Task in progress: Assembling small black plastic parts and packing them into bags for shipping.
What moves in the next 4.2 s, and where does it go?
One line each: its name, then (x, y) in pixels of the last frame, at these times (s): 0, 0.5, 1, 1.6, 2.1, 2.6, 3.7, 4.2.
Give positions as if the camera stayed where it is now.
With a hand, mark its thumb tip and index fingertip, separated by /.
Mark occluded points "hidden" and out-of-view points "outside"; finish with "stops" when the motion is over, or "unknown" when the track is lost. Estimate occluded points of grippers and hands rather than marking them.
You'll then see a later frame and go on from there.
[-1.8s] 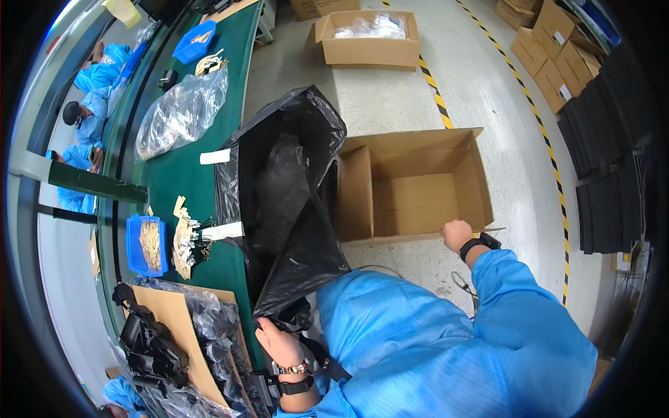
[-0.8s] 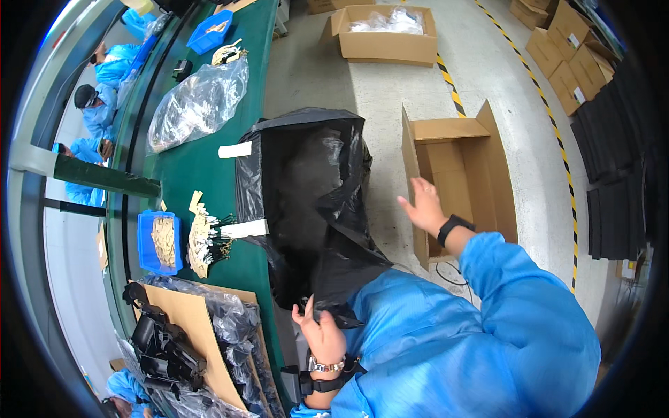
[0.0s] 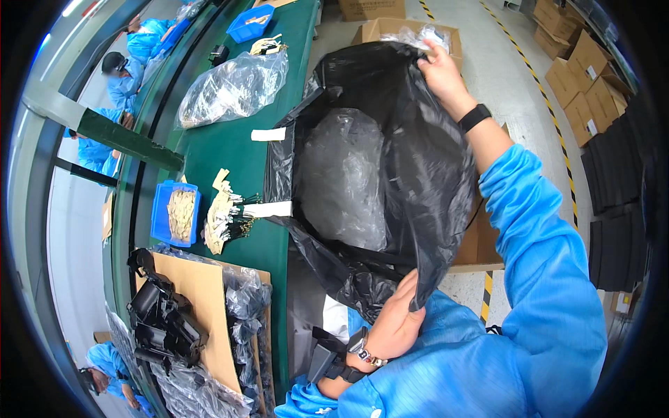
large black trash bag: (371, 178) (346, 194) (352, 180) (378, 214) (379, 202) (375, 223) (358, 185) (380, 180)
left hand: (424, 303)/(431, 273) (339, 255)/(369, 247) (363, 314)/(360, 312) (398, 331)/(414, 313) (375, 337)/(366, 323) (371, 321)/(360, 307) (364, 297)/(362, 290) (372, 286)/(371, 283)
right hand: (413, 65)/(415, 47) (384, 120)/(378, 117) (442, 104)/(428, 81) (384, 209)/(373, 197) (376, 238)/(376, 223) (374, 244)/(373, 227) (391, 128)/(394, 98) (445, 161)/(450, 152)

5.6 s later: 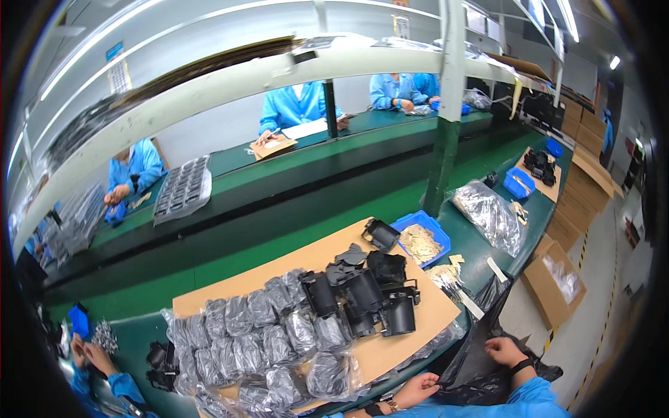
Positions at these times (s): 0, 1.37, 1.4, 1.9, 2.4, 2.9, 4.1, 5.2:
large black trash bag: (483, 361) (481, 356) (483, 356) (466, 359) (461, 357) (477, 354) (434, 390) (434, 390)
left hand: (439, 387)/(440, 380) (428, 396)/(431, 393) (428, 396)/(432, 393) (428, 398)/(427, 396) (418, 393)/(417, 390) (433, 403)/(434, 395) (188, 381)/(184, 373) (174, 306)/(171, 312)
right hand: (488, 352)/(487, 345) (559, 320)/(559, 316) (563, 319)/(564, 313) (476, 374)/(480, 372) (461, 406)/(461, 401) (535, 322)/(537, 319) (219, 369)/(206, 364) (193, 311)/(191, 312)

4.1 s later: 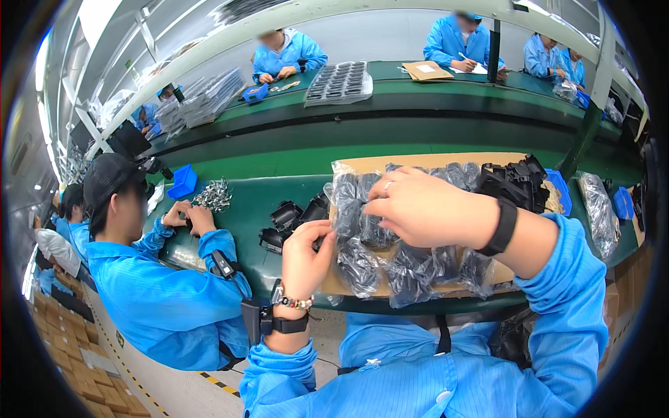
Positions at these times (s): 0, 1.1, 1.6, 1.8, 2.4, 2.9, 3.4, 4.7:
bunch of clear plastic bags: hidden hidden hidden (384, 180) (445, 186) (452, 209) (476, 152) (474, 150)
black plastic housing: hidden (389, 172) (367, 186) (375, 184) (406, 209) stops
bagged black plastic part: (359, 266) (359, 266) (359, 266) (359, 266) (361, 248) (428, 211) (451, 169) hidden
left hand: (331, 237)/(329, 228) (350, 161)/(340, 168) (357, 174)/(354, 181) (353, 169)/(353, 162) (366, 274)/(342, 212) (374, 222)/(368, 188) (389, 282)/(387, 261) (366, 228)/(355, 227)
right hand: (390, 223)/(378, 215) (400, 157)/(396, 158) (364, 172)/(353, 165) (387, 163)/(387, 161) (463, 152)/(469, 156) (427, 178)/(432, 175) (462, 105)/(483, 115) (493, 105)/(504, 116)

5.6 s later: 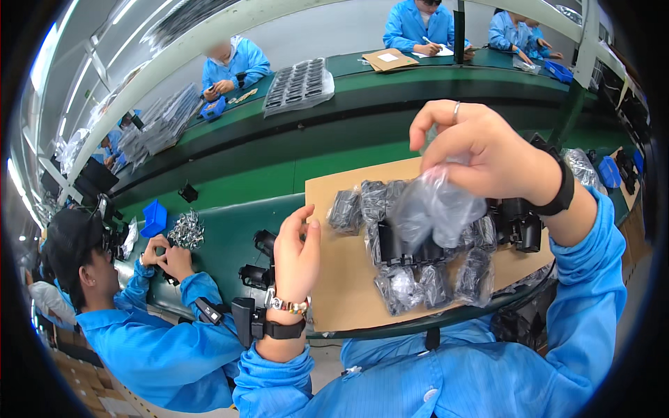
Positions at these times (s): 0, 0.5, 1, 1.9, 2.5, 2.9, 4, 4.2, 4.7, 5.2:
bunch of clear plastic bags: (439, 207) (458, 169) (435, 144) (457, 184) (439, 195) (470, 187) (439, 203) (443, 194) (467, 200) (457, 192)
bagged black plastic part: (416, 222) (429, 242) (429, 242) (429, 242) hidden hidden hidden hidden hidden hidden
bagged black plastic part: (345, 211) (337, 214) (355, 187) hidden hidden hidden hidden hidden hidden hidden
bagged black plastic part: (373, 200) (373, 200) (363, 194) (347, 186) (363, 187) (443, 197) hidden hidden hidden hidden
bagged black plastic part: (397, 193) (397, 193) (397, 193) (397, 193) (399, 198) (400, 200) (381, 173) (412, 204) hidden hidden
bagged black plastic part: hidden hidden hidden (372, 245) (372, 245) (372, 245) (372, 245) (372, 245) (354, 231) (352, 197)
left hand: (319, 221)/(313, 209) (318, 208)/(328, 209) (317, 171)/(356, 162) (326, 185)/(344, 180) (333, 181)/(360, 172) (380, 203)/(375, 209) (331, 156)/(375, 149) (344, 191)/(360, 197) (337, 224)/(350, 221) (314, 187)/(343, 171)
right hand: (435, 176)/(430, 173) (454, 129)/(470, 132) (392, 198)/(378, 184) (453, 110)/(448, 127) (406, 184)/(400, 174) (455, 137)/(463, 135) (418, 172)/(408, 165) (434, 144)/(429, 143) (464, 154)/(471, 151) (451, 150)/(466, 141)

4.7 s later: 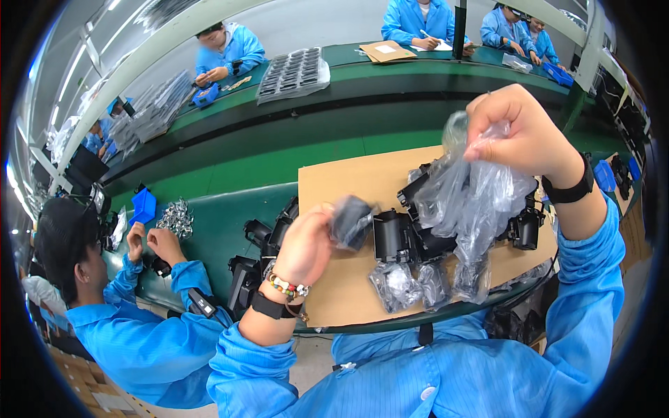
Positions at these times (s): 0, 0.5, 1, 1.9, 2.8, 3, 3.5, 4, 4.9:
bunch of clear plastic bags: (473, 193) (464, 184) (452, 203) (450, 183) (447, 171) (448, 181) (444, 131) (421, 155) (420, 197)
bagged black plastic part: (351, 223) (351, 186) (376, 188) (419, 193) (421, 190) (412, 204) hidden hidden hidden
bagged black plastic part: (396, 286) (396, 286) (396, 286) (399, 285) (364, 295) (350, 284) (340, 217) (346, 223) (363, 183)
left hand: (334, 214)/(348, 212) (311, 175)/(342, 160) (335, 167)/(372, 156) (386, 287)/(379, 273) (330, 275)/(342, 278) (290, 250)/(305, 250) (320, 196)/(339, 185) (323, 193)/(347, 185) (373, 275)/(319, 184)
right hand: (471, 146)/(478, 144) (460, 141)/(475, 133) (410, 186)/(394, 169) (435, 147)/(436, 143) (448, 120)/(449, 130) (447, 121)/(451, 131) (404, 219)/(391, 198) (368, 225)/(360, 207) (400, 144)/(388, 139)

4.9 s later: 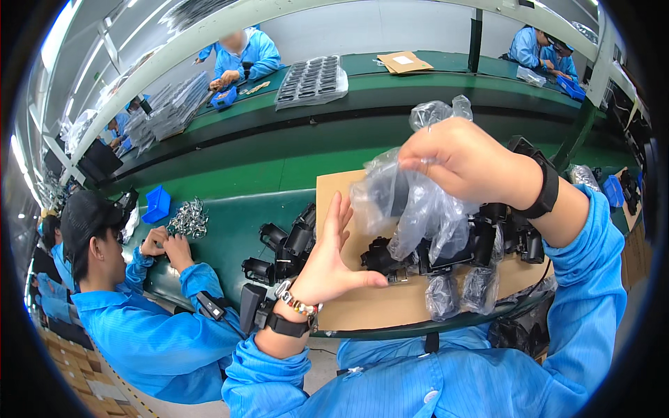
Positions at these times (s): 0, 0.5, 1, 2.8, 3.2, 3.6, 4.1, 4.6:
bunch of clear plastic bags: (434, 209) (429, 211) (473, 185) hidden hidden (583, 232) (557, 239) (552, 248)
bagged black plastic part: (382, 194) (375, 211) (338, 200) (349, 195) (370, 192) stops
black plastic housing: (447, 254) (447, 254) (447, 254) (447, 254) (447, 254) (448, 250) (380, 242) (363, 285)
left hand: (385, 283)/(336, 193) (393, 247)/(378, 189) (312, 196)/(337, 189) (326, 179)/(332, 174) (370, 206)/(362, 170) (430, 277)/(455, 212) (371, 280)/(367, 264) (355, 309)/(335, 278)
right hand: (418, 158)/(406, 153) (393, 150)/(388, 149) (452, 136)/(430, 115) unknown

